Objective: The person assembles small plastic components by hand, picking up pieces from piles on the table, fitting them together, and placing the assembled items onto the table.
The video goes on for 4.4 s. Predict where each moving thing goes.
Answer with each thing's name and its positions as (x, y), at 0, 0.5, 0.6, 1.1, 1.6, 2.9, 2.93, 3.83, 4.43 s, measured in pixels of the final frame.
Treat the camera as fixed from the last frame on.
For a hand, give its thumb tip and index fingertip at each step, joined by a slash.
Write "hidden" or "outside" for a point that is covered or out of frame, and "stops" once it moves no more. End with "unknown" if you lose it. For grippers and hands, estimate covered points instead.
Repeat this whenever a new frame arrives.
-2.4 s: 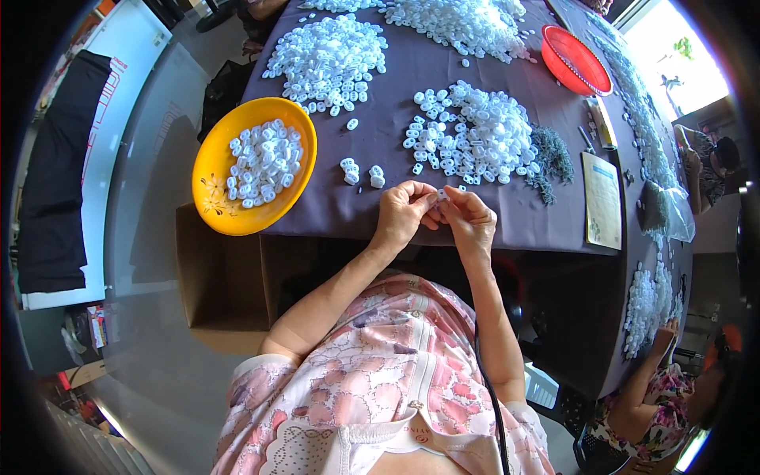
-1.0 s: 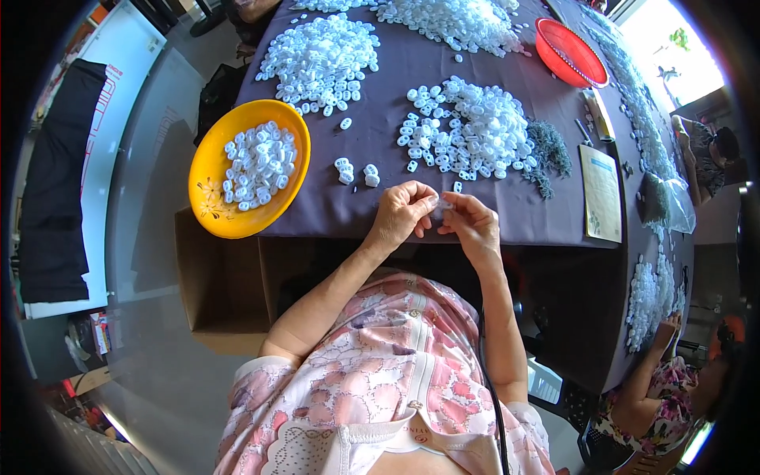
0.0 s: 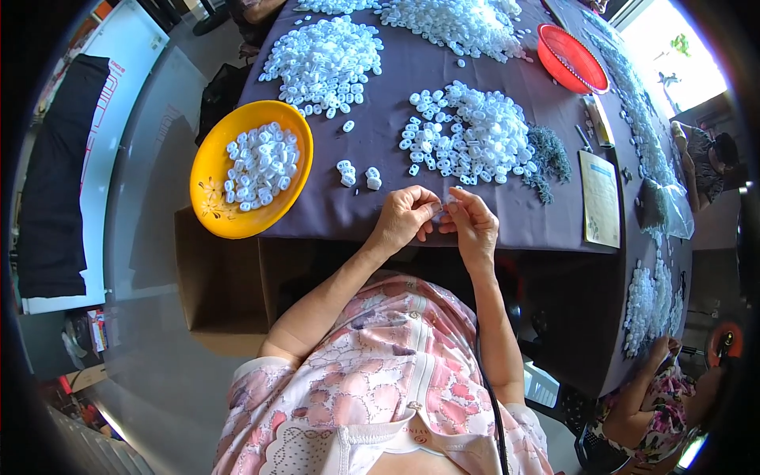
white oval plastic shell: (437, 208) (438, 198) (439, 198) hidden hidden hidden hidden (439, 212) (419, 206)
white two-hole plastic cover: (450, 202) (440, 195) (442, 195) hidden hidden hidden hidden (441, 213) (421, 205)
left hand: (438, 203)/(439, 206) (435, 196)/(440, 199) (435, 195)/(441, 198) (440, 208)/(445, 201) (441, 215)/(444, 211) (438, 208)/(437, 212) (439, 208)/(437, 211) (437, 201)/(435, 211) (416, 199)/(416, 207)
right hand: (450, 205)/(448, 190) (441, 204)/(439, 187) (442, 203)/(440, 186) (451, 212)/(449, 203) (454, 219)/(451, 214) (451, 218)/(449, 209) (451, 219)/(449, 209) (443, 222)/(449, 206) (513, 211)/(514, 207)

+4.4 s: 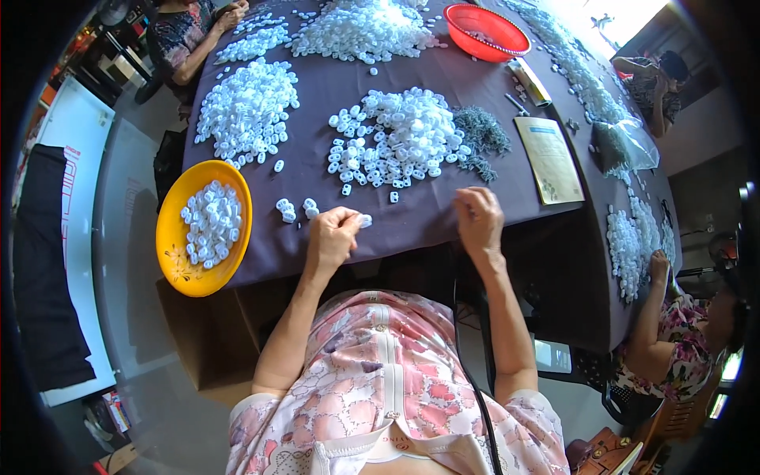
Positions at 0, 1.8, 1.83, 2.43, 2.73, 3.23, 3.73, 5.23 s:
white oval plastic shell: (363, 221) hidden hidden (319, 211) stops
white two-hole plastic cover: (366, 220) hidden hidden (319, 210) stops
white oval plastic shell: (347, 189) (347, 189) (347, 189) (373, 201) (385, 217) (386, 217) (385, 217) (375, 213)
left hand: (359, 215)/(362, 223) (332, 199)/(327, 198) (338, 195)/(333, 194) (374, 199)/(375, 203) (384, 212)/(387, 214) (384, 212)/(387, 216) (385, 213)/(388, 218) (372, 211)/(378, 213)
right hand: (459, 199)/(459, 194) (455, 188)/(455, 186) (452, 189)/(451, 188) (422, 207)/(419, 203) (397, 215)/(392, 211) (396, 220)/(393, 214) (393, 220)/(393, 216) (388, 179)/(384, 172)

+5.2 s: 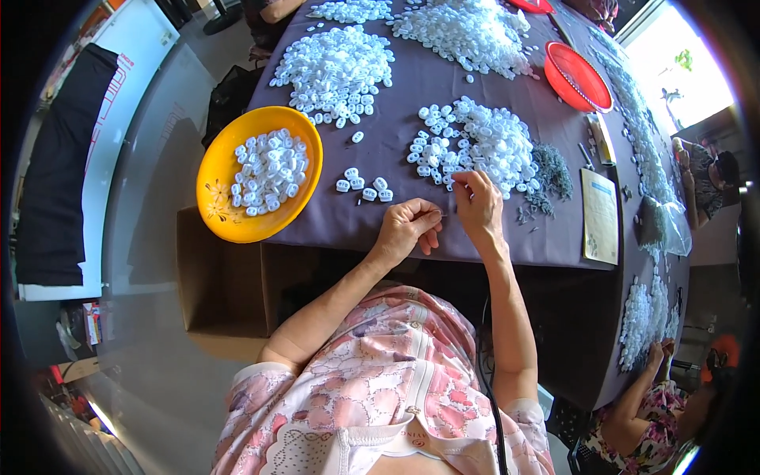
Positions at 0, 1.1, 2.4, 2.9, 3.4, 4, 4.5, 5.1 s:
white two-hole plastic cover: hidden (451, 185) (444, 214) (451, 212) (445, 204) stops
small gray metal spring: (444, 215) (431, 204) (438, 209) (440, 208) hidden hidden hidden hidden
right hand: (458, 187)/(457, 179) (453, 189)/(452, 181) (442, 217)/(444, 209) (453, 218)/(453, 209) (449, 208)/(449, 199) (448, 210)/(448, 201) (444, 211)/(444, 204) (442, 214)/(443, 206)

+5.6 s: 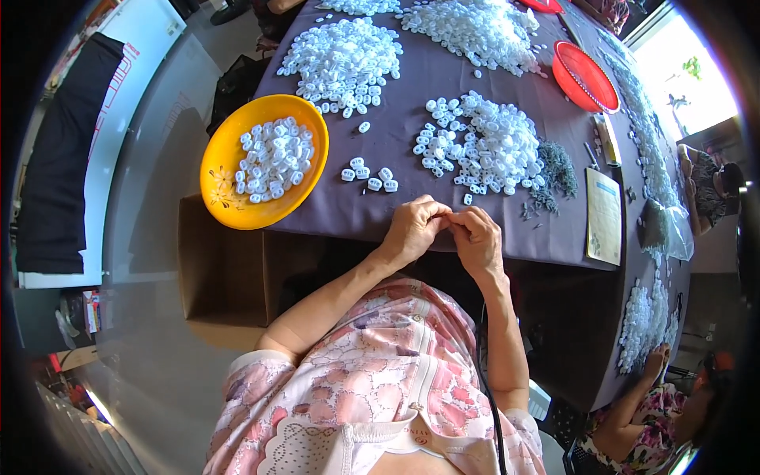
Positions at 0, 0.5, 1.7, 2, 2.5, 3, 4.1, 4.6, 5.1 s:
left hand: (446, 218)/(448, 211) (443, 222)/(446, 217) (441, 220)/(442, 220) (444, 218)/(441, 218) (442, 215)/(440, 218) (440, 213)/(438, 218) (439, 223)/(442, 219) (439, 220)/(437, 224) (443, 214)/(437, 216)
right hand: (454, 225)/(452, 220) (456, 227)/(452, 220) (454, 231)/(450, 219) (446, 233)/(452, 211) (443, 231)/(450, 208) (445, 225)/(450, 209) (449, 226)/(448, 220) (452, 227)/(449, 219) (440, 230)/(448, 205)

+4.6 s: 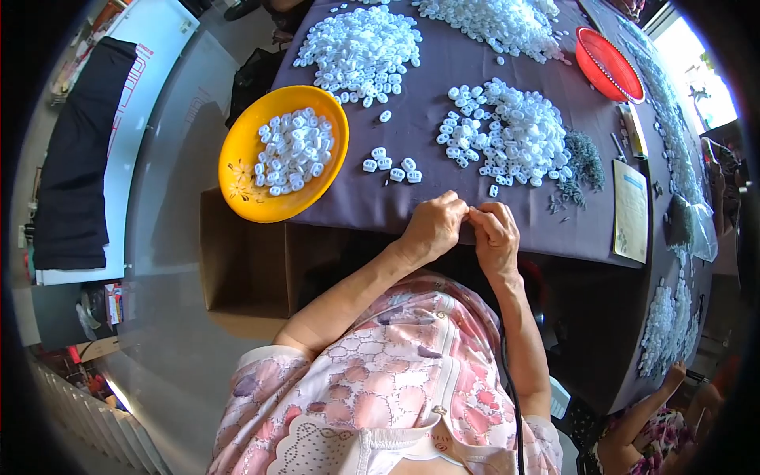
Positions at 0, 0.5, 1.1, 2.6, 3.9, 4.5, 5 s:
white oval plastic shell: hidden (470, 211) (466, 212) (397, 174) (395, 163) stops
white two-hole plastic cover: hidden (472, 211) (467, 212) (398, 173) (395, 162) stops
left hand: (463, 212)/(461, 216) (467, 206)/(461, 208) (463, 204)/(459, 209) (403, 181)/(398, 186) (394, 195)/(379, 173) (399, 200)/(391, 177) (383, 189)/(382, 177)
right hand: (476, 219)/(474, 211) (465, 222)/(473, 196) (461, 223)/(469, 204) (560, 221)/(560, 217) (566, 230)/(565, 221) (576, 227)/(577, 215) (570, 223)/(571, 210)

